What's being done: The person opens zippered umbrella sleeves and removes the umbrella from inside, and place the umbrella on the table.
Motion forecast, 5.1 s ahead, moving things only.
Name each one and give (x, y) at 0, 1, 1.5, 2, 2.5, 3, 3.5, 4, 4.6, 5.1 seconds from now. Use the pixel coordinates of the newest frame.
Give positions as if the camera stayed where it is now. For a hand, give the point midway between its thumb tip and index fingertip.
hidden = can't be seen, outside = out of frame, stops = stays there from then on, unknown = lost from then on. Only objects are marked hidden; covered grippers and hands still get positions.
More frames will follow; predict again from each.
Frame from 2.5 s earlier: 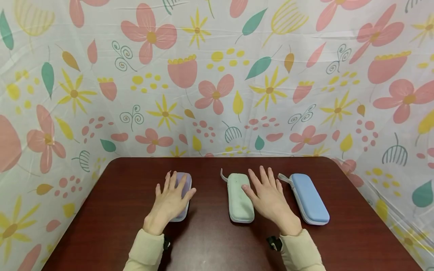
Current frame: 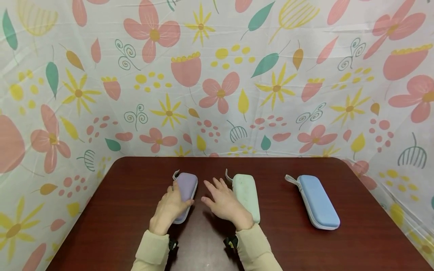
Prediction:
left hand: (190, 190) (192, 193) (190, 194) (185, 196) (183, 198) (183, 198) (181, 196) stops
right hand: (211, 189) (202, 181) (200, 181) (202, 182) (205, 183) (206, 189) (206, 194) (207, 198) (208, 198) (211, 198)

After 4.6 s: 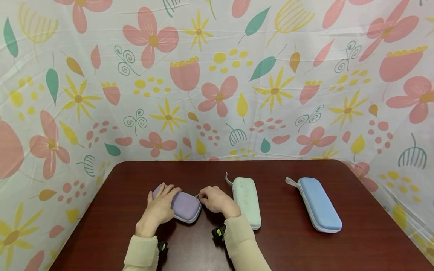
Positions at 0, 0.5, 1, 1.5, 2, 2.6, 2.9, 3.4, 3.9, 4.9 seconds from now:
left hand: (180, 199) (178, 199) (177, 201) (178, 203) (181, 204) (183, 205) (185, 205) (186, 205) stops

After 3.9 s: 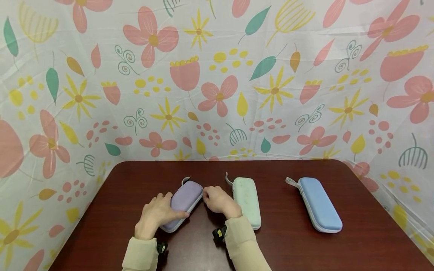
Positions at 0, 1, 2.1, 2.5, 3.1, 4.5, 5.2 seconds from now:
purple zippered umbrella case: (182, 205) (183, 205) (183, 205) (183, 204) (184, 205) (184, 197) (182, 195)
left hand: (187, 205) (189, 203) (192, 205) (193, 213) (194, 214) (200, 201) (197, 195)
right hand: (212, 199) (209, 202) (208, 202) (208, 202) (208, 203) (209, 208) (208, 211)

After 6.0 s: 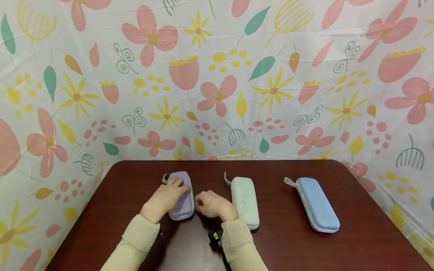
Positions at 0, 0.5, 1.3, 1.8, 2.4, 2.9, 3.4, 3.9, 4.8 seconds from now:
left hand: (190, 193) (186, 194) (185, 199) (185, 199) (184, 198) (185, 198) (185, 198) (182, 202) (181, 202)
right hand: (206, 210) (209, 203) (213, 202) (213, 203) (212, 204) (210, 204) (209, 204) (209, 205) (204, 207)

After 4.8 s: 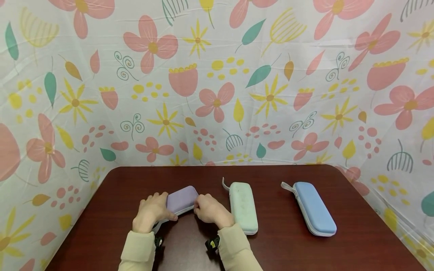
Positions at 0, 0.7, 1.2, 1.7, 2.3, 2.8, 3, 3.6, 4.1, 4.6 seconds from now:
right hand: (203, 212) (205, 211) (206, 209) (205, 209) (204, 210) (203, 211) (202, 213) (197, 217) stops

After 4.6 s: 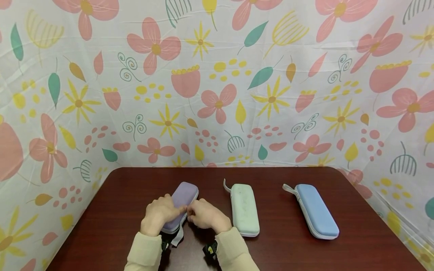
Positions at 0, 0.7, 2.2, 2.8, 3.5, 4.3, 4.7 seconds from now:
left hand: (184, 204) (186, 206) (187, 205) (184, 203) (175, 195) (182, 194) (186, 197)
right hand: (197, 220) (197, 202) (202, 198) (201, 201) (198, 207) (196, 212) (196, 213)

